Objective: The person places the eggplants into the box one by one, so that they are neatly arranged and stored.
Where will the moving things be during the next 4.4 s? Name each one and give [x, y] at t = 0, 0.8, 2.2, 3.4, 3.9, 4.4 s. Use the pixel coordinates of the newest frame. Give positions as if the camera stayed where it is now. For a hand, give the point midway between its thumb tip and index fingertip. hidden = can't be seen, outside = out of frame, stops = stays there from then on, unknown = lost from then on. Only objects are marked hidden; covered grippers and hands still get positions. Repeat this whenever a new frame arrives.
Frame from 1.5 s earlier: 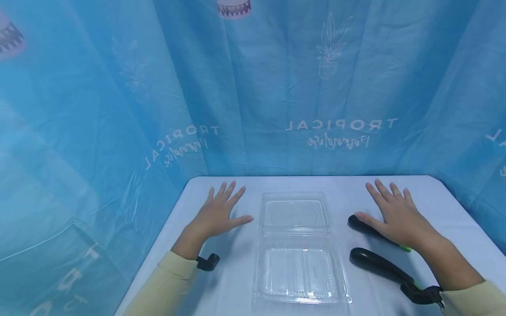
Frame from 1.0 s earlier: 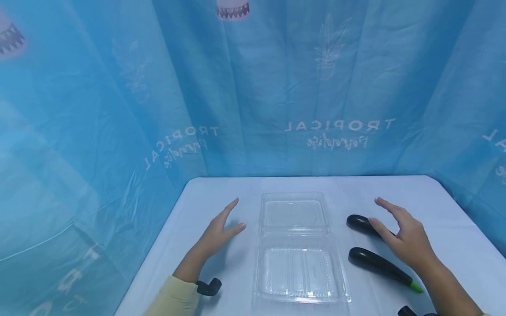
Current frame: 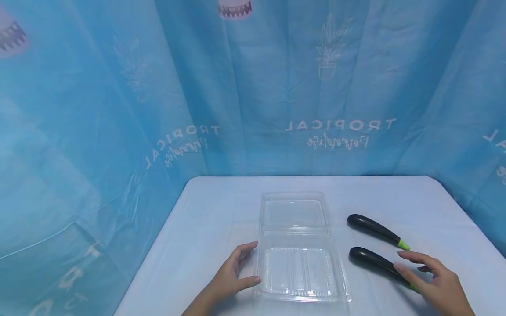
dark purple eggplant with green stem: [380, 265] [381, 265] [383, 261] [341, 250] [304, 252] [291, 252]
right hand: [389, 256] [385, 271] [390, 267] [350, 252] [311, 252] [295, 251]

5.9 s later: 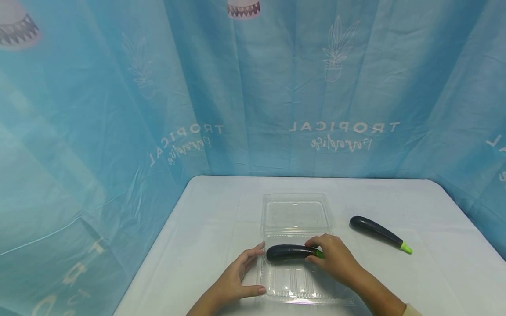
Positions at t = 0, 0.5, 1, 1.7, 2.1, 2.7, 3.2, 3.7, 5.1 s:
right hand: [299, 252] [301, 247] [314, 235] [354, 225] [392, 225] [398, 238] [393, 239] stops

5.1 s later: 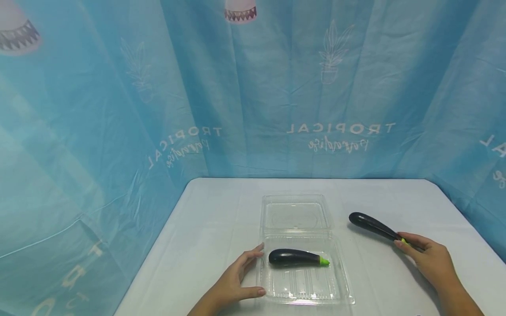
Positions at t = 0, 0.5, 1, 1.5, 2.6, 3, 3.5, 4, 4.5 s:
dark purple eggplant with green stem: [377, 226] [370, 224] [347, 227] [314, 248] [294, 278] [294, 280] stops
right hand: [390, 236] [383, 234] [360, 235] [331, 252] [308, 276] [307, 278] stops

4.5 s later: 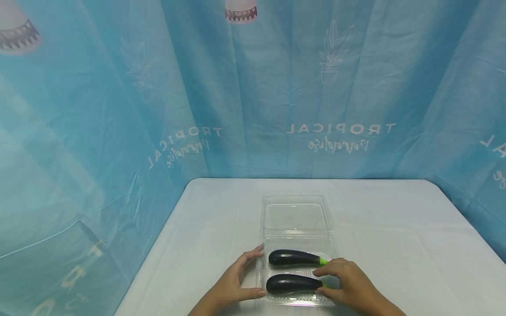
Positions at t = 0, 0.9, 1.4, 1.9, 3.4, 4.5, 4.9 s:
dark purple eggplant with green stem: [296, 284] [301, 295] stops
left hand: [258, 270] [258, 270] [258, 268] [252, 248] [254, 228] stops
right hand: [309, 281] [335, 240] [335, 237] [334, 233] [331, 229] stops

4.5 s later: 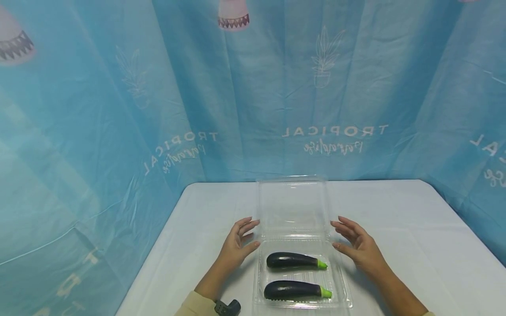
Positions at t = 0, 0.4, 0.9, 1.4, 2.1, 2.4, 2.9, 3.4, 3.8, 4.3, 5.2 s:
clear plastic clamshell box: [297, 248] [297, 248] [298, 253] [299, 266] [299, 278] stops
left hand: [250, 229] [250, 229] [253, 234] [251, 240] [248, 253] [249, 261] [249, 269] [249, 273] stops
right hand: [330, 230] [329, 230] [329, 235] [333, 242] [334, 254] [337, 261] [337, 271] stops

